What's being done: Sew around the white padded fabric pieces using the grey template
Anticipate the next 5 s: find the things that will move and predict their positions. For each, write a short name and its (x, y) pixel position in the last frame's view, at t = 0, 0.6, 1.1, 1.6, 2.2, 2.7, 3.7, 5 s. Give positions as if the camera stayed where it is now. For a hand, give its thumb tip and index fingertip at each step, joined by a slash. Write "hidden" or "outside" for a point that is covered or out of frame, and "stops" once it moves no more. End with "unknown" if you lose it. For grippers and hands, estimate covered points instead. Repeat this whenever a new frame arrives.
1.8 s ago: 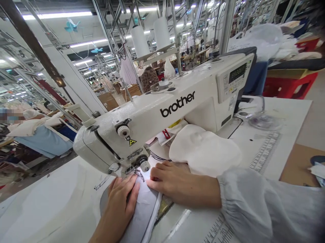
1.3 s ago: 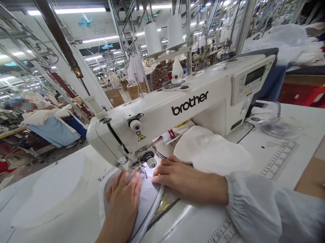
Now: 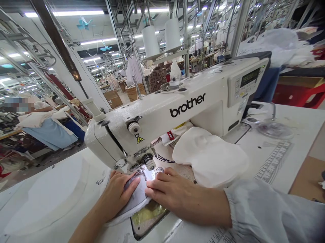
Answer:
grey template: (124, 192) (125, 188) (124, 181) (120, 181) (114, 184) (112, 191) (109, 206) (116, 215)
white padded fabric piece: (129, 201) (131, 192) (129, 186) (124, 184) (117, 189) (114, 196) (114, 209) (122, 216)
left hand: (138, 178)/(134, 188) (139, 182)/(137, 180) (139, 178)/(124, 193) (138, 178)/(128, 192) (135, 184)/(143, 179) (132, 185)/(141, 179) (137, 194)/(142, 180) (139, 194)/(142, 179)
right hand: (157, 197)/(148, 194) (162, 194)/(152, 199) (159, 190)/(150, 194) (158, 186)/(149, 189) (156, 189)/(154, 193) (157, 185)/(150, 187) (160, 188)/(158, 192) (158, 187)/(155, 190)

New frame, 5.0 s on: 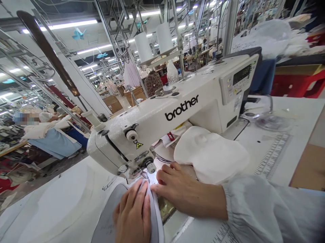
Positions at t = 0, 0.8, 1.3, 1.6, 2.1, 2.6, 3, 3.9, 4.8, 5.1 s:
grey template: (123, 219) (126, 230) (127, 226) (127, 223) (123, 212) (123, 210) (121, 211) (120, 212) hidden hidden
white padded fabric piece: (129, 220) (130, 235) (131, 229) (131, 226) (128, 217) (127, 213) (125, 215) (124, 214) (129, 208) (125, 209)
left hand: (144, 197)/(146, 182) (146, 202)/(147, 184) (148, 212)/(148, 188) (147, 203)/(147, 184) (141, 190)/(140, 179) (141, 200)/(148, 187) (140, 197)/(148, 186) (141, 199)/(146, 183) unknown
right hand: (163, 189)/(160, 192) (166, 218)/(166, 219) (166, 224)/(167, 224) (165, 211)/(165, 215) (162, 196)/(158, 200) (159, 203)/(161, 204) (162, 196)/(161, 199) (162, 195)/(159, 200) (161, 195)/(159, 196) (162, 193)/(160, 196)

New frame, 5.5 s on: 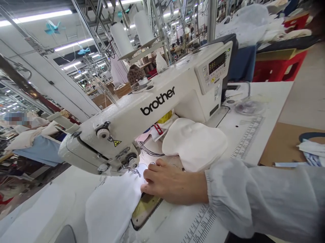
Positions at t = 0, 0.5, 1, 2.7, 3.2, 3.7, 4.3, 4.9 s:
white padded fabric piece: (113, 208) (112, 207) (114, 207) (139, 186) (111, 205) (109, 207) (116, 202) (118, 199)
right hand: (152, 186)/(149, 189) (153, 181)/(156, 185) (153, 183)/(147, 188) (148, 182)/(151, 183) (152, 187)/(152, 191) (152, 185)/(153, 189) (151, 186)/(153, 187) (151, 184)/(156, 188)

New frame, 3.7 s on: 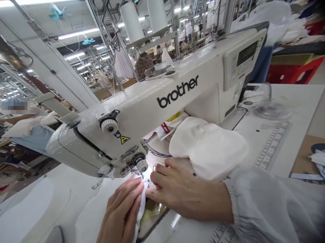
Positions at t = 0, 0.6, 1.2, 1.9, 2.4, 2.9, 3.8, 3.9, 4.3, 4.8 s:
white padded fabric piece: (107, 213) (115, 207) (118, 204) (117, 209) (118, 212) (117, 215) (124, 217) (125, 218) (128, 222) (129, 219)
left hand: (137, 198)/(143, 186) (135, 199)/(143, 183) (134, 202)/(142, 182) (137, 200)/(141, 179) (137, 197)/(142, 182) (139, 200)/(143, 183) (139, 202)/(141, 180) (137, 203)/(142, 181) (142, 208)/(142, 185) (141, 199)/(139, 179)
right hand: (157, 191)/(159, 194) (156, 191)/(158, 192) (157, 189)/(162, 193) (159, 187)/(161, 192) (159, 189)/(164, 193) (156, 193)/(154, 194) (159, 191)/(162, 195) (158, 196)/(161, 200) (159, 198)/(163, 204) (158, 194)/(163, 198)

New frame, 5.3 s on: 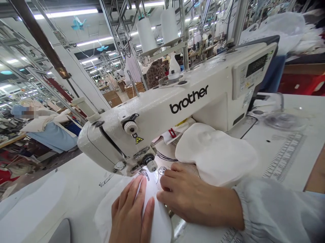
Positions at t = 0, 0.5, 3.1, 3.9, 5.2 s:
white padded fabric piece: (133, 215) (129, 208) outside outside outside
left hand: (146, 198)/(145, 180) (143, 189)/(142, 176) outside outside unknown
right hand: (163, 196)/(170, 202) (163, 191)/(167, 194) (151, 233)/(159, 211) outside (145, 209)/(146, 214)

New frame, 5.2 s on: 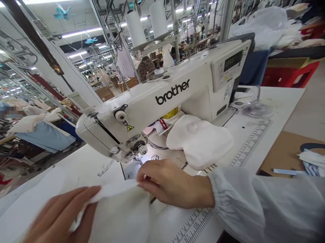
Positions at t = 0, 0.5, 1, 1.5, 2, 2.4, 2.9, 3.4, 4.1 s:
white padded fabric piece: (117, 213) (126, 221) (122, 193) (119, 187) (117, 186) (117, 185) (116, 186) (116, 188) (118, 189)
right hand: (138, 185)/(139, 188) (158, 183)/(155, 187) (155, 182)/(157, 185) (155, 177)/(157, 182) (156, 176)/(154, 181) (156, 175)/(153, 180) (155, 176)/(153, 179) (154, 175)/(152, 179) (155, 173)/(156, 178)

